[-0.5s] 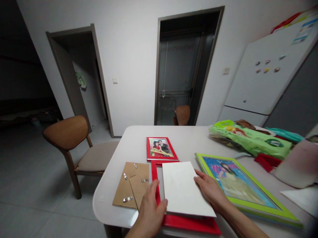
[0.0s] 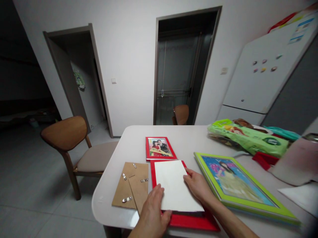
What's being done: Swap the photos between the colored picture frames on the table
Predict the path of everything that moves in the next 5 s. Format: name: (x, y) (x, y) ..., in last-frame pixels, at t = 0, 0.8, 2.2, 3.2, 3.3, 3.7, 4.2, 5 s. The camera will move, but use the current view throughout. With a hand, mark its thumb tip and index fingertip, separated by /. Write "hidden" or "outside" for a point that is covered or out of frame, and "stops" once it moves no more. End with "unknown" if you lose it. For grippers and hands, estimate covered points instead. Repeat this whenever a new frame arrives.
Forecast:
large brown backing board: (132, 185) (132, 185) (151, 177) (192, 172) (199, 170) (208, 173) (205, 178) (179, 189)
beige paper insert with small picture: hidden hidden (130, 170) (133, 202) (135, 191) (166, 177) (177, 187) hidden
left hand: (166, 213)/(164, 188) (166, 216)/(163, 190) (150, 202)/(146, 177) (127, 225)/(140, 210) (124, 211)/(137, 195) (166, 191)/(173, 178) (199, 217)/(186, 191) (165, 205)/(161, 185)
right hand: (185, 177)/(179, 169) (186, 178)/(182, 174) (168, 193)/(160, 175) (212, 187)/(206, 176) (218, 186)/(212, 174) (228, 189)/(222, 177) (224, 194)/(217, 181) (197, 205)/(186, 190)

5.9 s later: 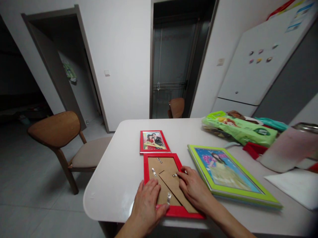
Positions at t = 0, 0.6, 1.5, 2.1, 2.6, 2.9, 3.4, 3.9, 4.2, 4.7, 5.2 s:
large red picture frame: (169, 183) (166, 182) (166, 182) (167, 183) (167, 183) (168, 184) (169, 182) (168, 182) (179, 169) (218, 163) (225, 164)
large brown backing board: (168, 181) (165, 178) (164, 180) (163, 181) (166, 183) (167, 182) (168, 180) (168, 180) (175, 166) hidden hidden
left hand: (168, 206)/(162, 187) (159, 198)/(163, 188) (156, 199)/(163, 188) (155, 199)/(162, 188) (155, 199)/(162, 188) (162, 204)/(163, 190) (175, 221)/(173, 203) (172, 218)/(172, 208) (180, 210)/(178, 200) (212, 181)/(198, 158) (208, 176)/(200, 160)
right hand: (182, 179)/(175, 174) (174, 208)/(165, 203) (157, 177)/(152, 176) (159, 171)/(154, 168) (159, 159)/(160, 164) (165, 159)/(161, 159) (184, 171)/(180, 166) (198, 177)/(186, 173) (175, 184)/(166, 185) (237, 164)/(232, 154) (245, 163)/(241, 156)

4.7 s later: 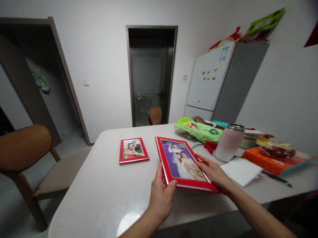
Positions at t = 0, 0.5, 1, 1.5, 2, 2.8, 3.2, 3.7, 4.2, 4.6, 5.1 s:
large red picture frame: (182, 163) (190, 163) (192, 166) stops
small red picture frame: (133, 149) (133, 149) (134, 154) (140, 186) (124, 167) (135, 178) (135, 179) (136, 180) (135, 180) stops
purple wedding photo: (182, 162) (189, 162) (192, 164) stops
photo of couple with red dress: (133, 149) (133, 149) (134, 153) (140, 184) (122, 166) hidden hidden hidden hidden hidden hidden
left hand: (174, 179)/(165, 161) (176, 176)/(170, 163) (138, 175)/(135, 165) (157, 237)/(154, 208) (128, 192)/(124, 174) (116, 204)/(118, 193) (122, 199)/(121, 184) (123, 199)/(121, 184) (121, 199)/(123, 198) (120, 199)/(121, 201) (120, 199)/(122, 201)
right hand: (196, 161)/(193, 154) (202, 159)/(201, 155) (156, 178)/(153, 168) (159, 182)/(156, 171) (146, 181)/(145, 169) (143, 193)/(140, 186) (137, 193)/(132, 193) (144, 177)/(142, 175) (145, 172)/(145, 175) (145, 170)/(144, 170) (122, 174)/(124, 178)

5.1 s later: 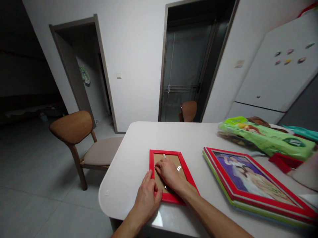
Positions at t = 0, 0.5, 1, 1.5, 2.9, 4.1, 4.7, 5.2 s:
small red picture frame: (171, 175) (171, 176) (171, 176) (178, 181) (176, 175) (179, 180) stops
photo of couple with red dress: hidden hidden hidden hidden (174, 170) (155, 175) (155, 171) (171, 169)
small brown backing board: (170, 173) (169, 175) (169, 173) (162, 169) (129, 175) stops
left hand: (157, 190)/(159, 192) (159, 191)/(160, 192) (160, 191)/(160, 184) (155, 172)/(153, 166) (198, 197)/(186, 169) (139, 185)/(140, 174) (160, 195)/(162, 174) (162, 169)/(163, 163)
right hand: (157, 166)/(157, 170) (166, 157)/(166, 157) (172, 179)/(172, 171) (170, 174)/(167, 166) (192, 169)/(195, 155) (191, 174)/(188, 165) (164, 167)/(161, 165) (180, 168)/(177, 163)

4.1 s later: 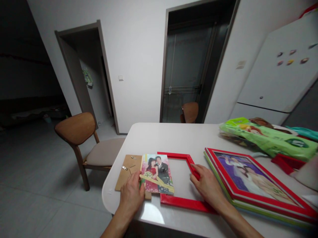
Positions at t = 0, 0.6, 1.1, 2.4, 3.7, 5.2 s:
photo of couple with red dress: (157, 174) (157, 170) (172, 168) (180, 177) (195, 193) hidden
small brown backing board: (130, 172) (130, 172) (130, 172) (130, 172) (175, 163) (176, 174)
left hand: (141, 184)/(142, 173) (161, 193)/(164, 173) (164, 168)/(164, 163) (151, 191)/(149, 173) (169, 187)/(168, 165) (174, 204)/(170, 192)
right hand: (192, 174)/(189, 165) (165, 166)/(163, 164) (181, 167)/(178, 162) (182, 166)/(187, 163) (194, 175)/(188, 160) (188, 172)/(184, 170)

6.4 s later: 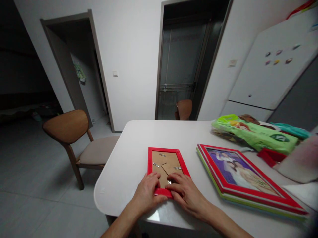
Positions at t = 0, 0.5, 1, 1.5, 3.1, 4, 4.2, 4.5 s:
large red picture frame: (241, 173) (241, 173) (241, 173) (241, 173) (241, 173) (180, 164) (171, 159) (169, 159)
small red picture frame: (168, 172) (167, 172) (169, 173) (167, 172) (249, 169) (178, 147) (169, 144) (168, 144)
green picture frame: (248, 205) (248, 205) (248, 205) (248, 205) (248, 205) (179, 168) (170, 163) (169, 163)
photo of couple with red dress: hidden hidden hidden hidden (250, 167) (177, 146) (168, 142) (168, 142)
left hand: (168, 199)/(162, 189) (165, 200)/(162, 189) (165, 200)/(162, 189) (164, 199)/(162, 186) (235, 183)/(225, 169) unknown
right hand: (172, 191)/(165, 190) (157, 165)/(154, 167) (162, 158)/(159, 157) (163, 152)/(164, 154) (261, 163)/(255, 162) (191, 150)/(188, 149) (181, 145)/(179, 144) (183, 143)/(189, 133)

